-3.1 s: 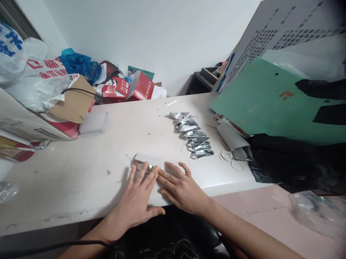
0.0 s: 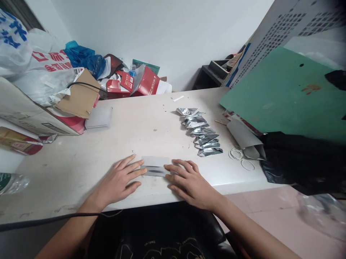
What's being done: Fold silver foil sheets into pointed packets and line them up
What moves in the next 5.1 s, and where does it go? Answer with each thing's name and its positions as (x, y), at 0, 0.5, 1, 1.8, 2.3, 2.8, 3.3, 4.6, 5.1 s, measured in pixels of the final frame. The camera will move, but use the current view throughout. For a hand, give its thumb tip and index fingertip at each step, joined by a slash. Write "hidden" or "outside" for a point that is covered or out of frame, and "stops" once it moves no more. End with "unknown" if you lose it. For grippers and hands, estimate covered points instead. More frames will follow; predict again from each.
left hand: (140, 182)/(147, 171) (138, 180)/(146, 170) (140, 178)/(145, 170) (160, 176)/(160, 175) (160, 173)/(160, 173) (156, 172)/(160, 174) (155, 170)/(155, 174) (155, 168)/(153, 175) (154, 169)/(153, 175)
right hand: (172, 185)/(166, 181) (174, 185)/(167, 179) (175, 185)/(167, 181) (168, 173)/(164, 157) (167, 172)/(162, 156) (165, 171)/(164, 171) (164, 168)/(166, 170) (164, 182)/(160, 170) (163, 181)/(160, 170)

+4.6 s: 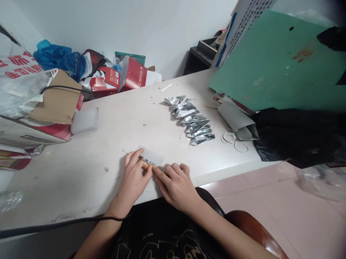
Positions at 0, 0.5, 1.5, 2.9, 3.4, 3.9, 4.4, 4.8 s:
left hand: (148, 165)/(146, 172) (147, 166)/(146, 173) (146, 166)/(146, 173) (161, 175)/(162, 157) (162, 174)/(161, 157) (162, 179)/(159, 159) (159, 188)/(154, 162) (151, 195)/(148, 168)
right hand: (157, 178)/(152, 167) (156, 178)/(153, 166) (157, 180)/(154, 167) (162, 154)/(158, 150) (159, 149)/(157, 148) (158, 151)/(156, 148) stops

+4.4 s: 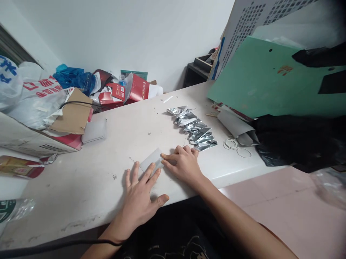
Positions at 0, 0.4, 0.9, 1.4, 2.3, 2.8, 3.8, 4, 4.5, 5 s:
silver foil sheet: (151, 163) (151, 163) (154, 167) (157, 168) (160, 164) (158, 162) (155, 161) (154, 160) stops
left hand: (167, 195)/(160, 169) (159, 203)/(155, 175) (146, 181)/(151, 180) (156, 171)/(162, 166) (160, 179)/(163, 180) (157, 176)/(164, 174) (155, 176)/(161, 172) (154, 175)/(159, 172) (152, 172)/(156, 172) (152, 169)/(153, 171)
right hand: (162, 160)/(161, 156) (162, 159)/(161, 156) (163, 161)/(158, 156) (165, 164)/(159, 164) (169, 164)/(162, 164) (166, 157)/(163, 159) (164, 176)/(159, 161) (163, 184)/(158, 163) (159, 187)/(157, 160) (159, 192)/(156, 164)

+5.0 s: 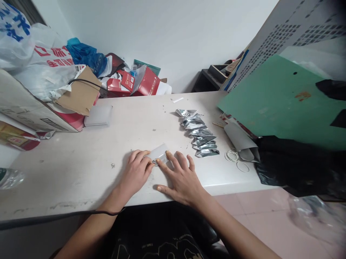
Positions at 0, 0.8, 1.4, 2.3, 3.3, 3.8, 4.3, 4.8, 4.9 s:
left hand: (152, 164)/(152, 166) (153, 170)/(161, 172) (157, 172)/(163, 173) (155, 171)/(159, 173) (152, 167)/(152, 170) (153, 166)/(151, 170) (158, 186)/(160, 172) stops
right hand: (155, 187)/(157, 160) (169, 155)/(164, 143) (171, 157)/(161, 150) (164, 163)/(162, 160) (164, 168)/(160, 164) (169, 174)/(158, 167) (167, 178)/(158, 167) stops

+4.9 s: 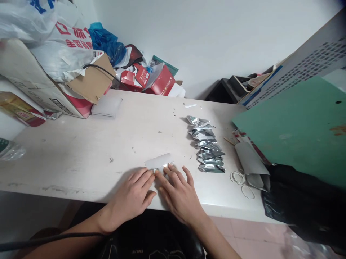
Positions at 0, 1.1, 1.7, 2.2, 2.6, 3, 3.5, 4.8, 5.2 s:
silver foil sheet: (159, 163) (158, 166) (155, 171) (151, 187) (149, 193) (149, 196) (152, 171) (152, 168) (152, 167)
left hand: (153, 190)/(159, 175) (144, 183)/(154, 174) (150, 176)/(155, 175) (148, 202)/(150, 184) (139, 202)/(145, 195) (137, 204)/(141, 201) (141, 179)/(147, 178) (142, 169)/(141, 175) (142, 175)/(152, 176)
right hand: (162, 185)/(155, 171) (162, 191)/(159, 182) (161, 190)/(155, 180) (156, 206)/(157, 188) (157, 205)/(155, 198) (157, 209)/(155, 202) (161, 179)/(156, 177) (161, 172)/(156, 173) (161, 174)/(154, 172)

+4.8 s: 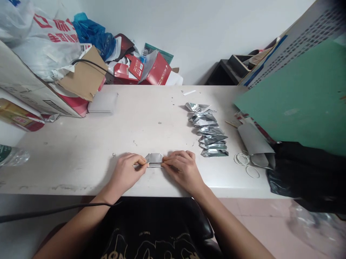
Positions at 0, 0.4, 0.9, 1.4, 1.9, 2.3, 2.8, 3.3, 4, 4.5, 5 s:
left hand: (145, 161)/(144, 167) (145, 167)/(155, 167) (149, 175)/(157, 165) (149, 174)/(157, 165) (149, 174)/(156, 166) (150, 175)/(156, 165) (148, 174)/(156, 166) (144, 171)/(153, 168) (143, 169)/(147, 173) (140, 168)/(143, 174) (143, 184)/(145, 179)
right hand: (164, 162)/(159, 163) (164, 164)/(157, 163) (167, 170)/(156, 164) (165, 172)/(156, 165) (161, 178)/(155, 166) (161, 179)/(155, 166) (162, 178)/(155, 166) (162, 179)/(155, 166) (170, 175)/(159, 169) (175, 172)/(166, 172) (178, 179)/(167, 175)

